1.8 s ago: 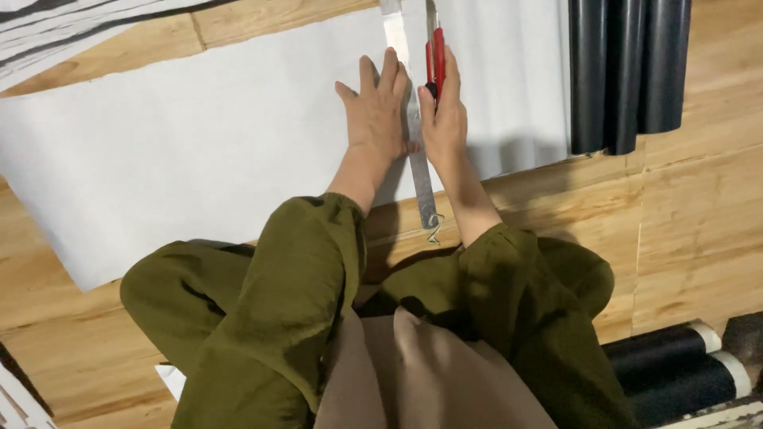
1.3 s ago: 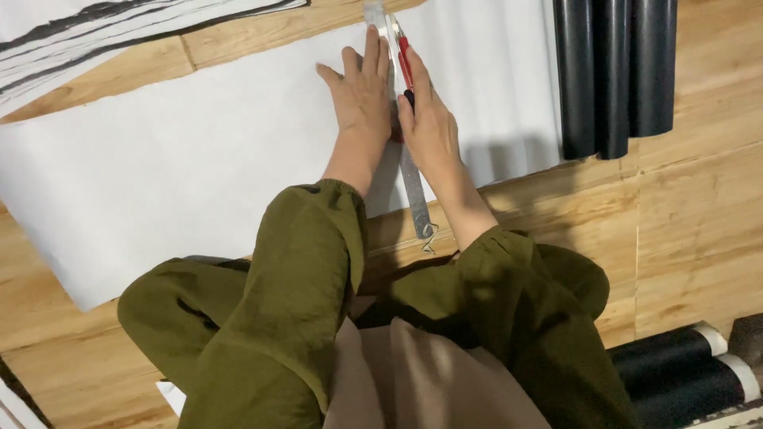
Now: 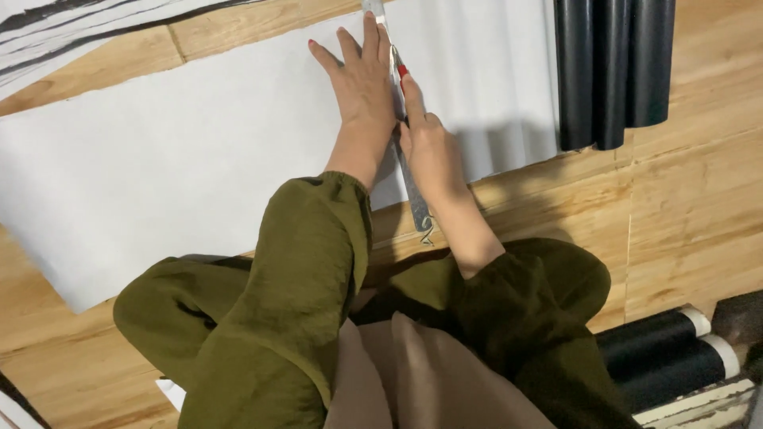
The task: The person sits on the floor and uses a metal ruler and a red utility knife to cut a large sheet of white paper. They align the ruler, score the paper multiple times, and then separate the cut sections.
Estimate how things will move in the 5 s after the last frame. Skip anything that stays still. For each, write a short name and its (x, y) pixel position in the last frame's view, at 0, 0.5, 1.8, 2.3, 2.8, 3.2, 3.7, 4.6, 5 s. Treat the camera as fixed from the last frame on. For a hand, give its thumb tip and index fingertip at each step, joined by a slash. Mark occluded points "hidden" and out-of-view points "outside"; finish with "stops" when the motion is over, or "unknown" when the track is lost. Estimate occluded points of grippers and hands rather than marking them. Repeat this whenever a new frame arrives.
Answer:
red utility knife: (403, 77) (422, 149) (441, 153) (401, 44) (405, 81) (432, 191) (440, 224) (399, 45) (431, 197)
left hand: (380, 89)/(378, 25) (375, 94)/(381, 25) (401, 131)/(380, 22) (379, 98)/(377, 25) (388, 93)/(378, 24) (400, 126)/(380, 21) (402, 134)/(380, 23) (396, 123)/(377, 24) (402, 133)/(381, 25)
right hand: (404, 127)/(409, 79) (424, 194)/(427, 154) (444, 192)/(452, 141) (405, 81)/(405, 26) (404, 126)/(409, 77) (433, 236)/(436, 194) (446, 266)/(449, 225) (404, 82)/(403, 27) (436, 237)/(434, 202)

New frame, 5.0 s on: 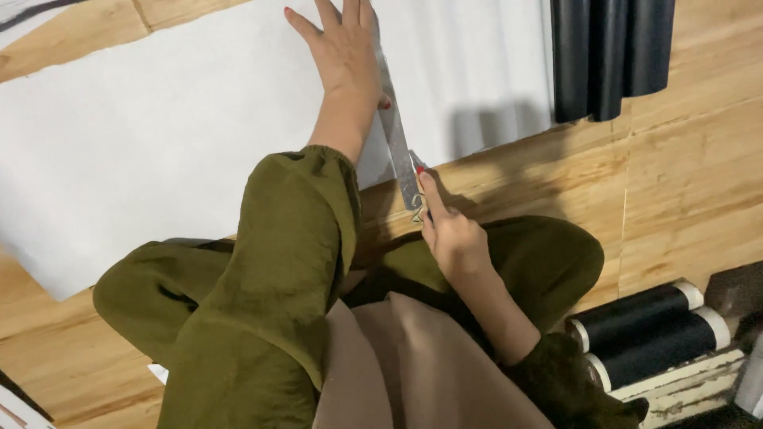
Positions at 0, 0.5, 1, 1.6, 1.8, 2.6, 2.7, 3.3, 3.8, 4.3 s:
red utility knife: (420, 175) (436, 167) (376, 8) (382, 33) (402, 114) (416, 118) (401, 64) (376, 11) (423, 198) (411, 78)
left hand: (388, 108)/outside (384, 104)/outside (385, 103)/outside (360, 68)/outside (359, 62)/outside (381, 106)/outside stops
right hand: (426, 217)/(423, 180) (440, 204)/(444, 154) (385, 44)/outside (391, 72)/(383, 13) (412, 158)/(403, 110) (423, 154)/(419, 103) (407, 105)/(404, 45) (385, 47)/outside (433, 241)/(428, 201) (414, 116)/(415, 62)

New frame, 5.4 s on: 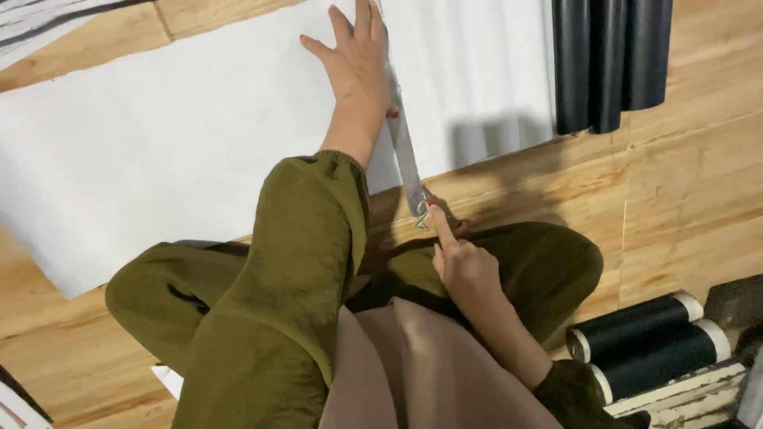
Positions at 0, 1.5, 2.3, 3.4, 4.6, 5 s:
red utility knife: (430, 209) (431, 207) (393, 19) (438, 210) (430, 204) (440, 171)
right hand: (440, 251)/(436, 210) (438, 244)/(435, 211) (396, 50)/outside (444, 240)/(440, 197) (438, 241)/(433, 206) (444, 204)/(446, 149)

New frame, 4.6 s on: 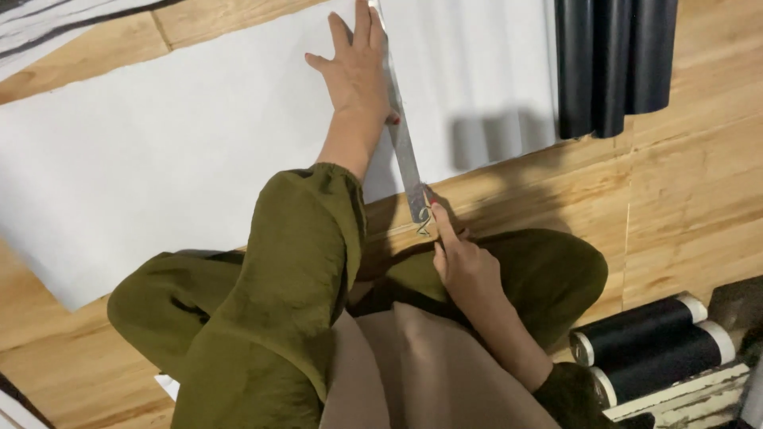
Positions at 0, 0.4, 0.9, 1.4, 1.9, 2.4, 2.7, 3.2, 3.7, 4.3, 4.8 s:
red utility knife: (433, 209) (444, 177) (392, 26) (431, 194) (425, 84) (394, 32) (393, 46) (393, 31) (415, 139) (412, 129) (399, 73)
left hand: (396, 122)/(370, 10) (393, 119)/(372, 12) (391, 118)/(369, 13) (397, 118)/(373, 12) (394, 123)/(371, 13) (379, 95)/(370, 17) (377, 86)/(370, 15) (373, 89)/(371, 15) (367, 95)/(372, 14) (367, 91)/(370, 14) (371, 100)/(369, 15)
right hand: (441, 246)/(436, 211) (448, 210)/(450, 155) (400, 56)/outside (434, 228)/(435, 184) (426, 121)/(429, 64) (398, 67)/(394, 12) (396, 83)/(399, 30) (395, 66)/(397, 10) (418, 177)/(421, 137) (417, 164)/(414, 123) (402, 114)/(403, 62)

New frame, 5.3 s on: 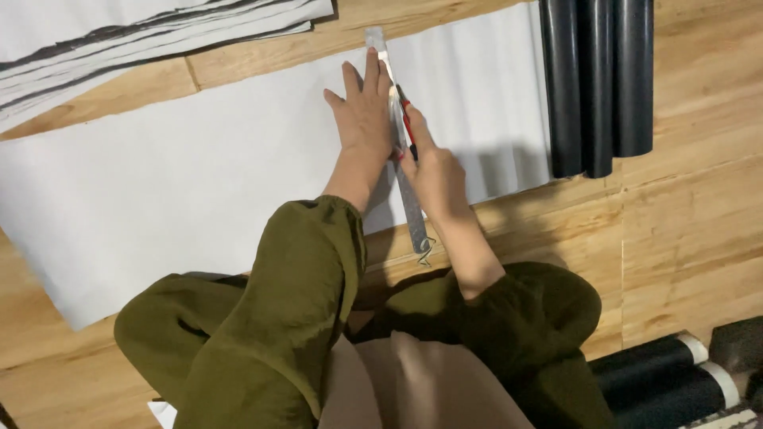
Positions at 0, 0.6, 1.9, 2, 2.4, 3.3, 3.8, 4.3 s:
red utility knife: (407, 119) (431, 215) (433, 227) (428, 210) (396, 77) (442, 235) (401, 74) (397, 80)
left hand: (380, 134)/(379, 62) (394, 152)/(382, 60) (397, 155)/(381, 60) (396, 156)/(381, 61) (381, 129)/(379, 65) (396, 154)/(379, 62) stops
right hand: (406, 154)/(411, 106) (433, 253)/(436, 211) (439, 263)/(438, 226) (429, 244)/(436, 205) (400, 113)/(399, 65) (446, 266)/(448, 225) (401, 100)/(401, 55) (403, 106)/(396, 62)

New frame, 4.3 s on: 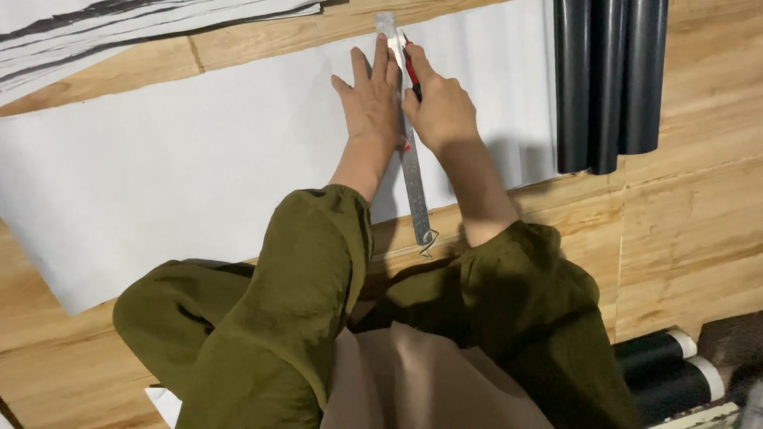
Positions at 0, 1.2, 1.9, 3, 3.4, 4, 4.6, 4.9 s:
red utility knife: (410, 67) (416, 84) (424, 165) (414, 117) (412, 101) (429, 212) (404, 78) (430, 212)
left hand: (404, 146)/(389, 50) (407, 146)/(390, 50) (394, 141)/(383, 51) (383, 126)/(385, 52) (387, 132)/(384, 54) (393, 144)/(385, 51) (393, 133)/(385, 55) (399, 146)/(386, 50)
right hand: (416, 94)/(409, 49) (416, 114)/(419, 65) (431, 207)/(426, 164) (415, 152)/(419, 106) (415, 130)/(414, 83) (430, 252)/(434, 212) (410, 111)/(404, 58) (431, 245)/(433, 206)

